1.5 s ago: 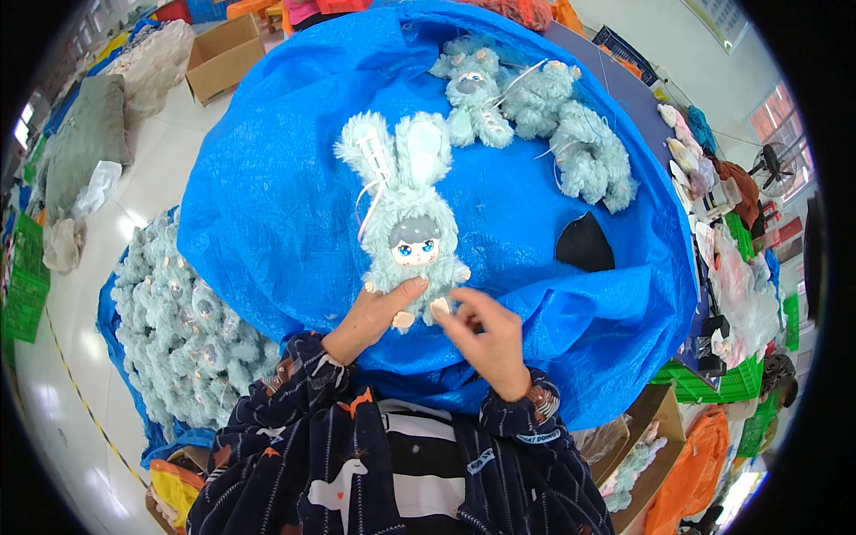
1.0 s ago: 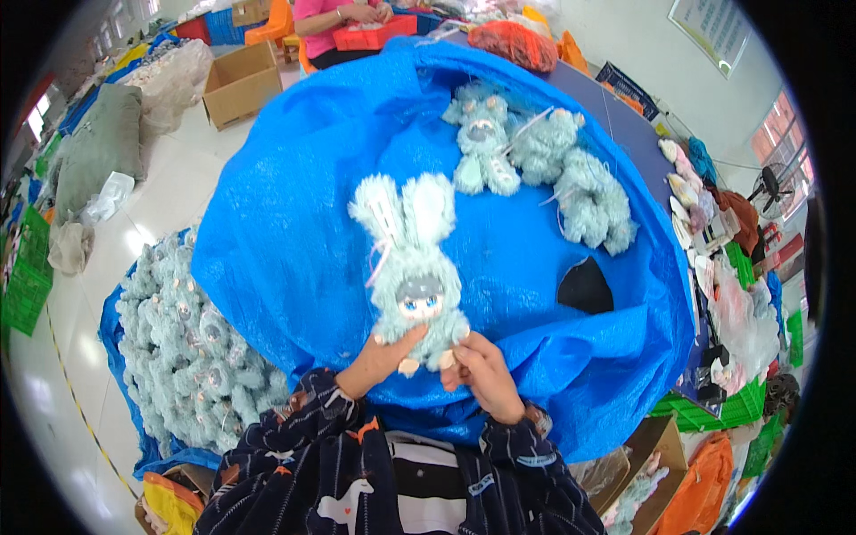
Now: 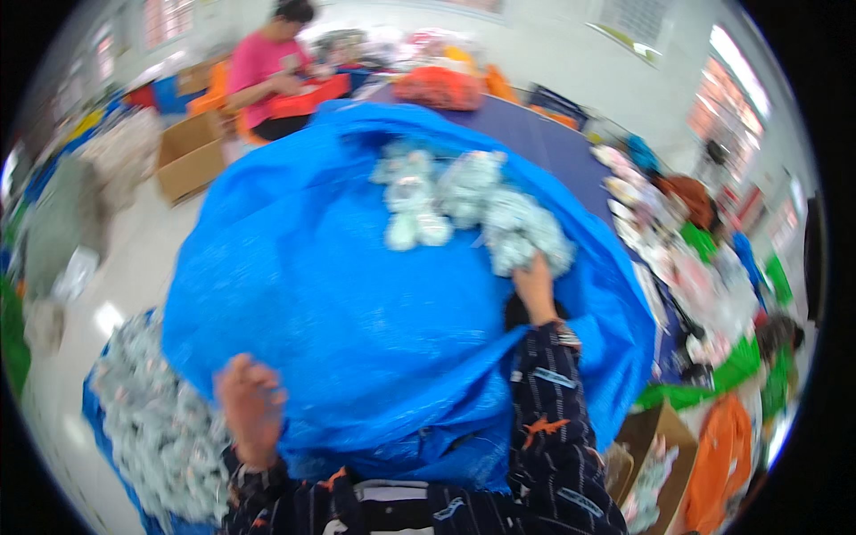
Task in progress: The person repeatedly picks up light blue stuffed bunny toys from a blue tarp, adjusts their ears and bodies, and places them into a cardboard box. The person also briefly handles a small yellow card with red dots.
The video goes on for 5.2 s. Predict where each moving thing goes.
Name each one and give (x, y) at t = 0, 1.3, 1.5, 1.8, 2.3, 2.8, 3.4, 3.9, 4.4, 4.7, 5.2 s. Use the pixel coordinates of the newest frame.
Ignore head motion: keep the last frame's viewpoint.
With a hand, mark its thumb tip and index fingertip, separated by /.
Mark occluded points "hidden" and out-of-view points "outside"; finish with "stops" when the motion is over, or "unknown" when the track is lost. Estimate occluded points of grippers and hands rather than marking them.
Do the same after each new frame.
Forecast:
light blue plush bunny: (519, 241) (422, 361) (410, 366) (419, 371) (412, 362) (412, 345) (398, 338) (391, 337) (405, 335) (414, 340) (397, 334)
left hand: (222, 377)/(240, 357) (409, 399)/(409, 361) (403, 358)/(406, 340) (410, 366)/(413, 345) (401, 418)/(405, 386) (406, 395)/(404, 371) (399, 382)/(403, 363) (394, 381)/(396, 361) (408, 385)/(398, 353) (403, 399)/(391, 358) (385, 393)/(367, 349)
right hand: (515, 264)/(527, 247) (437, 350)/(429, 337) (431, 347)/(423, 339) (448, 341)/(434, 338) (412, 377)/(408, 358) (439, 351)/(438, 336) (432, 363)/(422, 368) (411, 400)/(415, 388) (435, 382)/(419, 379) (428, 396)/(409, 391) (429, 397)/(441, 378)

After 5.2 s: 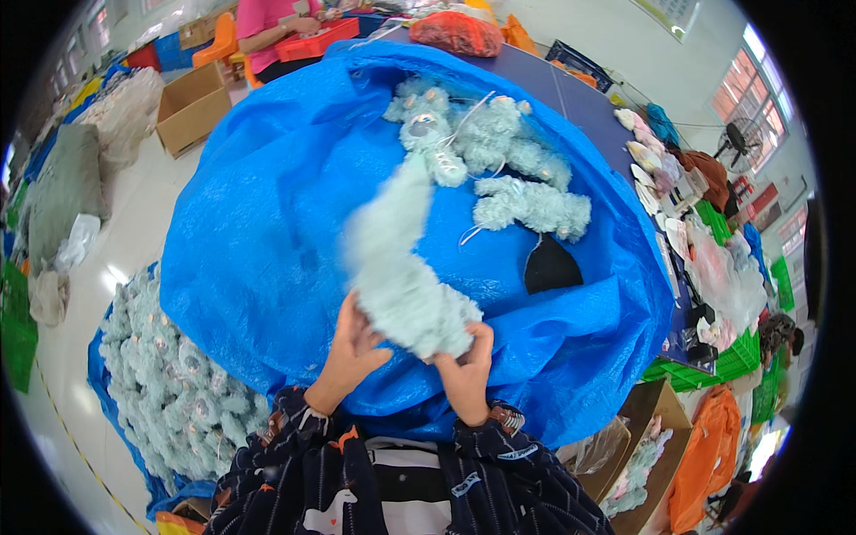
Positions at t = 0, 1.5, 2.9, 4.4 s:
light blue plush bunny: (532, 209) (482, 273) (413, 337) hidden
left hand: (389, 346)/(371, 297) (396, 332)/(396, 289) (390, 294)/(399, 285) (229, 304)/(255, 299)
right hand: (436, 351)/(450, 331) (483, 305)/(488, 259) (447, 288)/(439, 318) (548, 188)/(561, 182)

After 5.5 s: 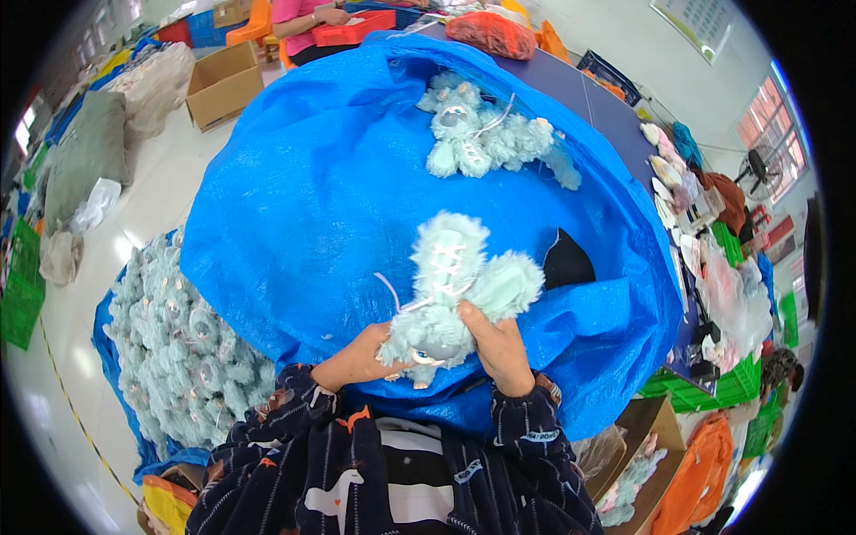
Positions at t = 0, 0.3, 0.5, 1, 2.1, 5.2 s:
light blue plush bunny: (448, 301) (443, 325) (433, 343) (109, 294) hidden hidden
light blue plush bunny: (456, 136) (456, 136) (456, 136) (456, 136) (404, 320) hidden
large blue tarp: (428, 241) (428, 241) (428, 241) (428, 241) (428, 241) (461, 259)
left hand: (412, 363)/(420, 334) (413, 380)/(423, 348) (406, 379)/(415, 348) (185, 298)/(210, 268) (405, 322)/(409, 299) (383, 203)/(368, 206)
right hand: (458, 315)/(459, 288) (442, 321)/(442, 289) (435, 329)/(437, 294) (479, 205)/(480, 190) (459, 315)/(476, 276) (739, 291)/(736, 226)

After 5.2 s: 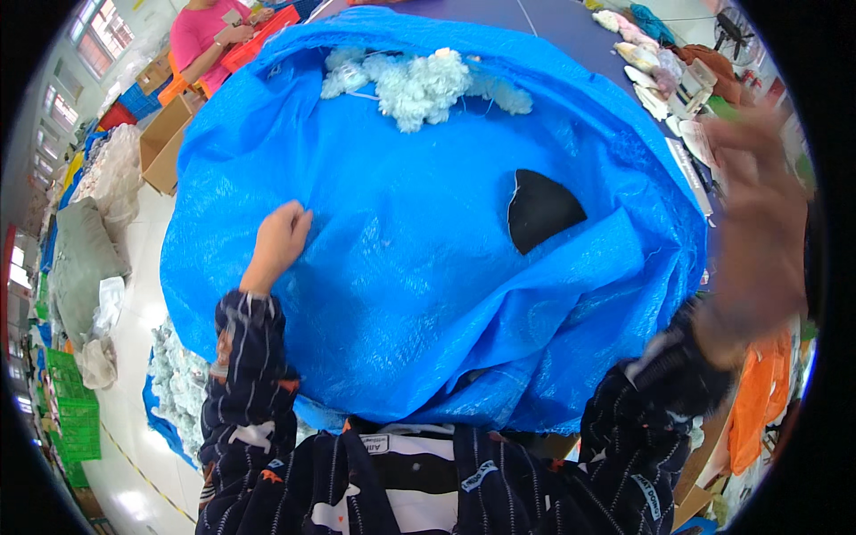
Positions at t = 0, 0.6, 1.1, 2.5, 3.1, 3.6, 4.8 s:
light blue plush bunny: (488, 88) (488, 88) (488, 88) (388, 332) (364, 337) (382, 306) (315, 289)
large blue tarp: (421, 234) (389, 220) (400, 220) (385, 232) stops
left hand: (309, 215)/(297, 224) (324, 377)/(312, 377) (328, 382)/(314, 381) (403, 392)/(395, 332) (382, 392)/(398, 336) (409, 346)/(414, 307) (371, 324)/(381, 288)
right hand: (794, 217)/(753, 80) (519, 40)/(554, 10) (538, 108)/(546, 87) (445, 276)/(413, 261) (412, 264)/(413, 248) (444, 241)/(440, 248) (419, 319)/(413, 300)

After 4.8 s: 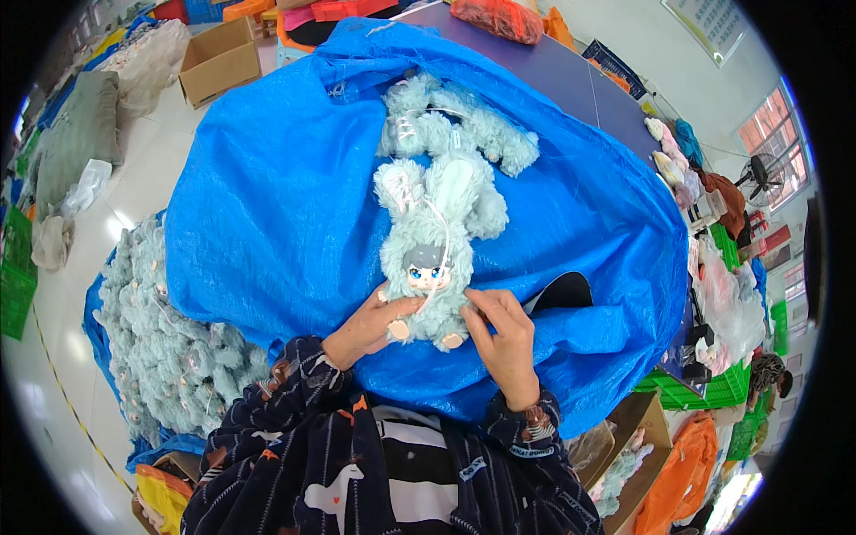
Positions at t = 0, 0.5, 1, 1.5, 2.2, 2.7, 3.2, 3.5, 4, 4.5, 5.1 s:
light blue plush bunny: (428, 251) (384, 256) (325, 243) hidden hidden hidden hidden hidden hidden hidden hidden
light blue plush bunny: (481, 203) (481, 203) (481, 203) (465, 184) (438, 256) (463, 278) (464, 274) (444, 270) (622, 347) hidden hidden
left hand: (420, 302)/(431, 275) (401, 323)/(403, 284) (351, 318)/(350, 286) (257, 273)/(284, 244) (422, 313)/(429, 277) (426, 332)/(433, 296) (414, 339)/(422, 289) (366, 301)/(366, 268) (445, 318)/(454, 289) (411, 262)/(412, 242) (401, 266)/(402, 255)
right hand: (468, 311)/(471, 294) (462, 309)/(450, 293) (418, 317)/(416, 306) (484, 236)/(495, 204) (501, 292)/(484, 274) (479, 280)/(478, 271) (455, 344)/(466, 293) (436, 353)/(438, 322) (560, 397)/(562, 370) (646, 285)/(635, 273) (410, 151)/(422, 153)

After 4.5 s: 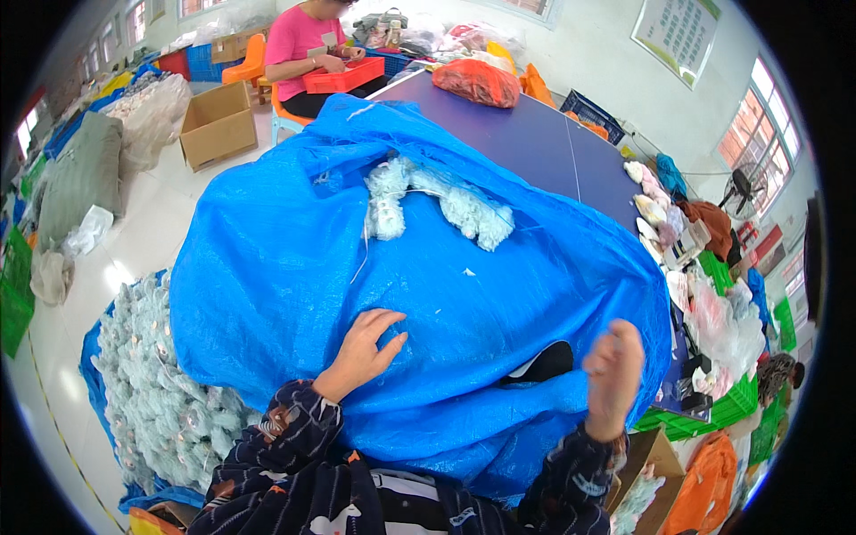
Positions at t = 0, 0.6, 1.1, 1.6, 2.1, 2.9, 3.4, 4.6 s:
light blue plush bunny: (387, 197) (391, 201) (431, 258) (405, 333) (443, 346) (423, 325) (401, 322) hidden
left hand: (402, 337)/(402, 319) (393, 340)/(394, 330) (398, 342)/(375, 300) (421, 382)/(404, 323) (416, 398)/(413, 354) (420, 375)/(428, 352) (410, 373)/(418, 357) (336, 341)/(349, 332)
right hand: (626, 339)/(615, 330) (399, 231)/(410, 231) (479, 254)/(477, 228) (486, 346)/(494, 311) (461, 341)/(459, 324) (447, 379)/(454, 369) (455, 371)/(444, 361) (471, 249)/(473, 251)

